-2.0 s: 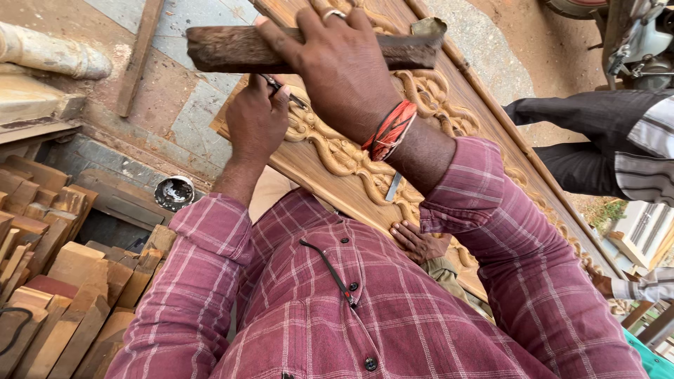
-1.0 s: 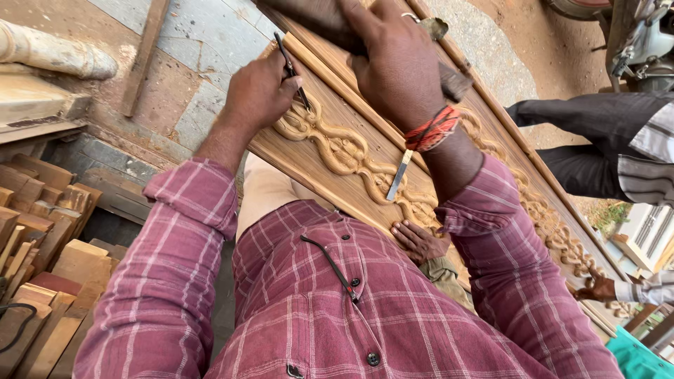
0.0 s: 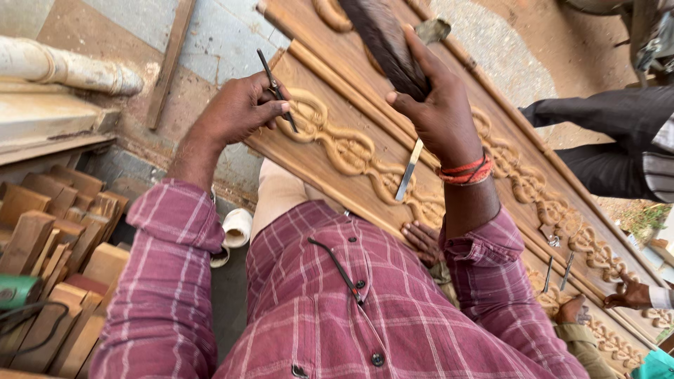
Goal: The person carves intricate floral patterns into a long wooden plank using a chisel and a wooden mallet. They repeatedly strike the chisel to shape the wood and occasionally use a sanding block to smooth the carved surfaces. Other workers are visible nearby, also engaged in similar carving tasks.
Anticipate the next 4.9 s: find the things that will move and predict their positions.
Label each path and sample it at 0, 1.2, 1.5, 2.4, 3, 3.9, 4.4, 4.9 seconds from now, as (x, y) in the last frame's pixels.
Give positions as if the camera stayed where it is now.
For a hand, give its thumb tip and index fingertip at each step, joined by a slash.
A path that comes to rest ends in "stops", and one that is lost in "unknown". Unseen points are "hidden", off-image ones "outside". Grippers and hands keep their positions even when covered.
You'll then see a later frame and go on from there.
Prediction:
dark wooden mallet stick: (388, 44) (385, 176) (383, 168) (381, 140) (392, 134) (399, 132) (466, 122) (436, 105)
thin dark carving chisel: (277, 91) (346, 95) (353, 100) (356, 101) (356, 88) (353, 75) (302, 91) (296, 134)
left hand: (290, 107)/(285, 100) (333, 91)/(335, 89) (342, 94)/(341, 90) (352, 97)/(348, 91) (346, 86)/(344, 79) (340, 82)/(343, 76) (308, 99)/(304, 98) (309, 132)/(300, 131)
right hand: (385, 98)/(407, 26) (364, 182)/(384, 176) (356, 177)/(382, 172) (348, 160)/(397, 155) (360, 156)/(414, 148) (368, 165)/(420, 146) (434, 144)/(476, 114) (420, 138)/(443, 91)

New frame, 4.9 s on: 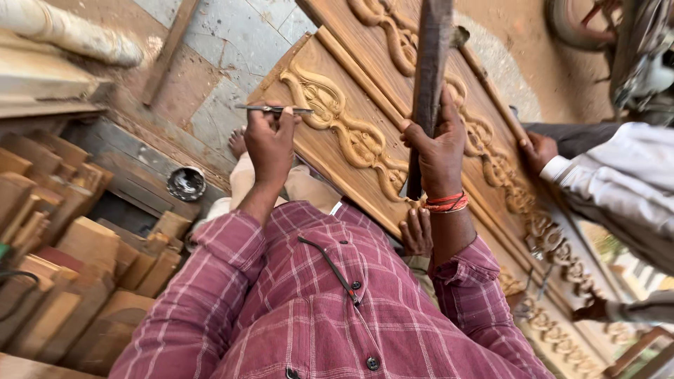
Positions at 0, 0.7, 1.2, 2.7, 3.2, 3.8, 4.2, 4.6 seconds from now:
dark wooden mallet stick: (428, 89) (354, 72) (288, 83) (322, 77) (307, 68) (330, 82) (328, 71) (285, 85)
thin dark carving chisel: (274, 108) (288, 102) (296, 109) (305, 105) (301, 98) (311, 102) (283, 113) (286, 111)
left hand: (289, 108)/(279, 106) (301, 101)/(291, 98) (305, 104)/(292, 100) (306, 105)/(297, 94) (309, 104)/(300, 95) (315, 110)/(303, 98) (292, 112)/(285, 108) (298, 113)/(289, 108)
right hand: (407, 124)/(436, 76) (352, 127)/(372, 61) (304, 88)/(269, 53) (318, 77)/(284, 54) (327, 86)/(297, 45) (346, 104)/(317, 56) (340, 105)/(338, 42) (324, 114)/(295, 63)

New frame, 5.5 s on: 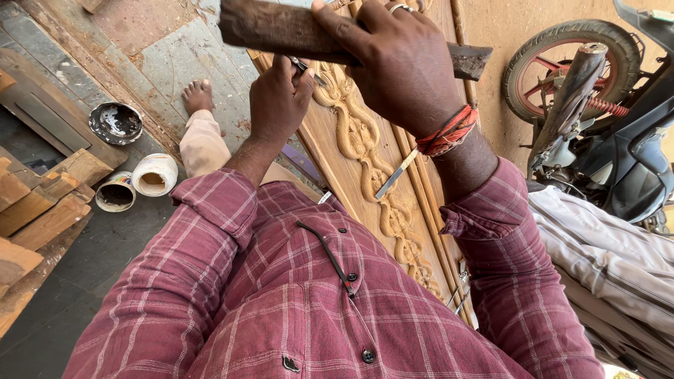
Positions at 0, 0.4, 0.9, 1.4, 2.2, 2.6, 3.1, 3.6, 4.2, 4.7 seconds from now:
dark wooden mallet stick: (348, 42) (353, 27) (357, 38) (359, 47) (449, 66) (449, 72) (428, 26) (390, 76) (366, 113) (326, 102)
thin dark carving chisel: (304, 68) (304, 58) (302, 66) (297, 78) outside outside outside outside (334, 9) (327, 6)
left hand: (309, 71)/(295, 64) (314, 69)/(307, 55) (309, 68)/(299, 54) (303, 80)/(291, 76) outside outside outside outside (357, 35)/(350, 32) (351, 27)/(337, 30)
right hand: (338, 56)/(320, 7) (351, 48)/(342, 5) (354, 38)/(326, 4) (351, 49)/(303, 14) (426, 123)/(464, 78) (426, 119)/(465, 81) (413, 84)/(450, 40) (379, 99)/(384, 88) (360, 110)/(358, 118) (306, 93)/(320, 107)

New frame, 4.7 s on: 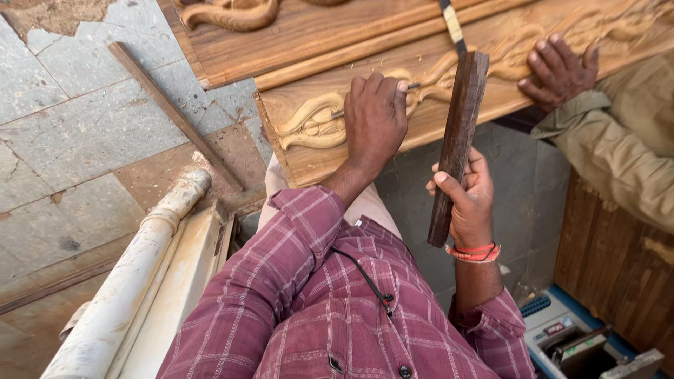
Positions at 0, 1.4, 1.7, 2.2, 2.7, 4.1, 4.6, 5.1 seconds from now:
dark wooden mallet stick: (458, 145) (430, 132) (426, 135) (445, 130) (434, 135) (422, 148) (441, 152) (425, 159)
thin dark carving chisel: (375, 100) (375, 103) (373, 105) (374, 105) (376, 107) (376, 111) stops
left hand: (405, 84)/(398, 91) (407, 90)/(394, 98) (406, 92)/(392, 100) (405, 94)/(393, 99) (406, 96)/(392, 104) (408, 99)/(395, 110) (408, 104)/(397, 112) (408, 106)/(398, 118)
right hand: (440, 174)/(457, 146) (410, 162)/(439, 127) (409, 164)/(438, 129) (425, 155)/(450, 127) (412, 164)/(442, 133) (399, 178)/(423, 150) (410, 178)/(438, 159) (393, 187)/(421, 164)

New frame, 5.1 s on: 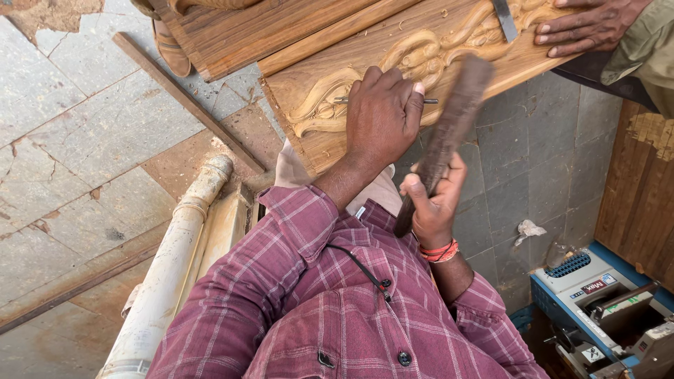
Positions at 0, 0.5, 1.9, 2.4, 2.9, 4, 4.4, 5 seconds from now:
dark wooden mallet stick: (445, 142) (438, 144) (444, 157) (442, 174) (411, 165) (454, 182) (314, 252) (261, 251)
thin dark carving chisel: (385, 100) (383, 105) (365, 118) (365, 119) hidden (276, 206) (284, 202) (298, 192)
left hand: (422, 87)/(412, 100) (418, 93)/(408, 109) (404, 123)/(388, 138) (397, 139)/(381, 142) (381, 140)/(374, 145) (284, 204)/(275, 199) (294, 202)/(280, 201) (308, 193)/(297, 195)
right hand: (409, 176)/(442, 147) (401, 179)/(432, 150) (401, 189)/(434, 171) (400, 191)/(432, 179) (391, 191)/(428, 171) (451, 215)/(442, 161) (375, 276)/(324, 234) (301, 243)/(228, 257)

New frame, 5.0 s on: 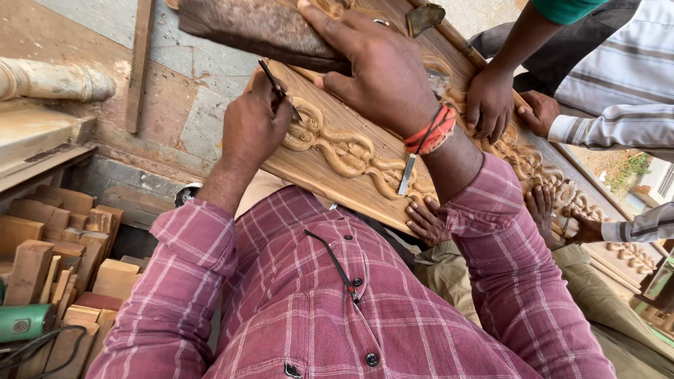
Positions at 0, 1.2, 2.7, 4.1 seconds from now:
dark wooden mallet stick: (305, 44) (295, 57) (315, 32) (385, 177)
thin dark carving chisel: (280, 91) (274, 102) (232, 84) (307, 4)
left hand: (287, 99)/(276, 92) (282, 109)/(272, 102) (240, 81)/(237, 82) (324, 24)/(318, 11)
right hand: (319, 83)/(305, 6) (308, 90)/(278, 17) (345, 97)/(360, 4) (374, 184)/(387, 173)

